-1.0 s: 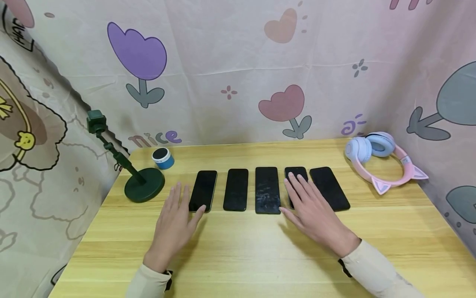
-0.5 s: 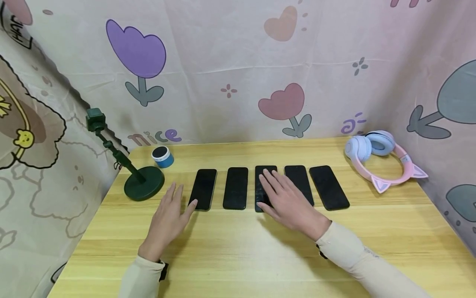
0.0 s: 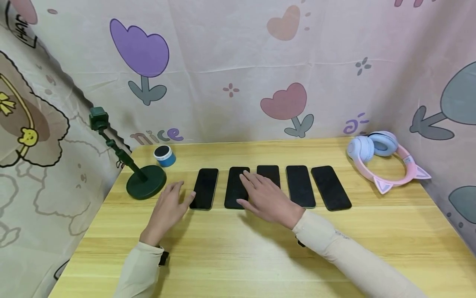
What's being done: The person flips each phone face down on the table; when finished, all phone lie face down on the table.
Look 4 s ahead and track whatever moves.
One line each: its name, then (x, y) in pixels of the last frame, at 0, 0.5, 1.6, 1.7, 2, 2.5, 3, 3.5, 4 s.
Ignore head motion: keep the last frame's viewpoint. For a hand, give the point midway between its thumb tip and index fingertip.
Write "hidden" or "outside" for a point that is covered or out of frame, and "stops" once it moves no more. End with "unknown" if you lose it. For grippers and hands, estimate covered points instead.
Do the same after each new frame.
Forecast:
left hand: (182, 188) (184, 187) (188, 192) (188, 193) (190, 195) (190, 195) (188, 194) stops
right hand: (234, 189) (218, 190) (209, 196) (209, 197) (207, 197) (204, 195) (204, 194) (203, 195) (203, 190)

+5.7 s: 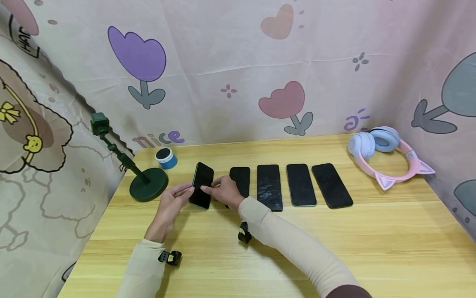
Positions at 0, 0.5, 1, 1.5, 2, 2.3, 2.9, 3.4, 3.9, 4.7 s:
left hand: (187, 187) (188, 185) (192, 185) (193, 185) (196, 187) (197, 188) (199, 191) (197, 193) stops
right hand: (200, 187) (198, 187) (197, 186) (194, 186) (195, 185) (196, 185) (202, 186) (205, 190) (205, 195) (208, 198)

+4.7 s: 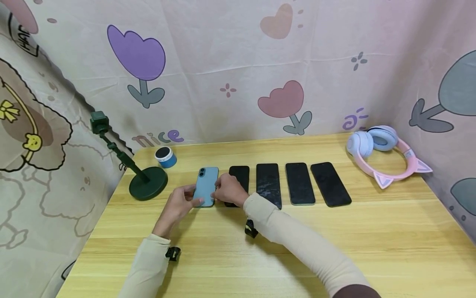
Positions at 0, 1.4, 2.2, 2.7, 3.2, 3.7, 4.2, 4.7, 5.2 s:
left hand: (193, 193) (217, 186) (224, 194) (226, 194) (226, 191) (224, 187) (222, 186) (218, 184) (217, 182)
right hand: (207, 197) (240, 182) (241, 189) (240, 187) (239, 186) (238, 187) (237, 184) (234, 184) (232, 183)

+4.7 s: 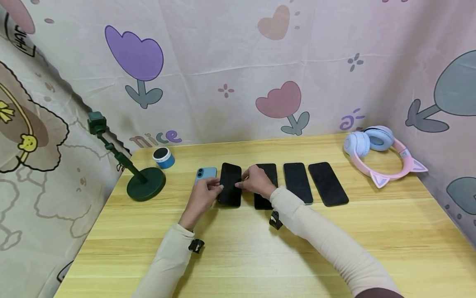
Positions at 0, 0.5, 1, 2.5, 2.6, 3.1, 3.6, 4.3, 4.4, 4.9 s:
left hand: (216, 184) (215, 183) (217, 181) (225, 181) (225, 180) (229, 183) (231, 187) (232, 192) stops

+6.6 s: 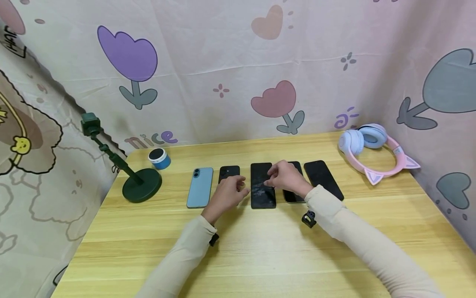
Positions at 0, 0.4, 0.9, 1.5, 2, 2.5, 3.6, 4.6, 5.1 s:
left hand: (243, 185) (250, 189) (252, 197) (252, 199) (253, 196) (252, 193) (247, 184) stops

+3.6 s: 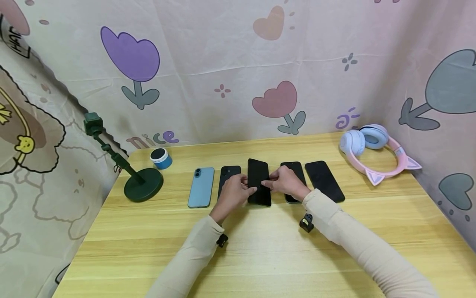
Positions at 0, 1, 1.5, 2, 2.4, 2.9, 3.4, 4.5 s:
left hand: (248, 184) (247, 182) (249, 183) (252, 185) (253, 190) (254, 191) (254, 194) (255, 196)
right hand: (260, 185) (256, 181) (254, 180) (251, 181) (251, 180) (249, 180) (253, 180) (261, 183)

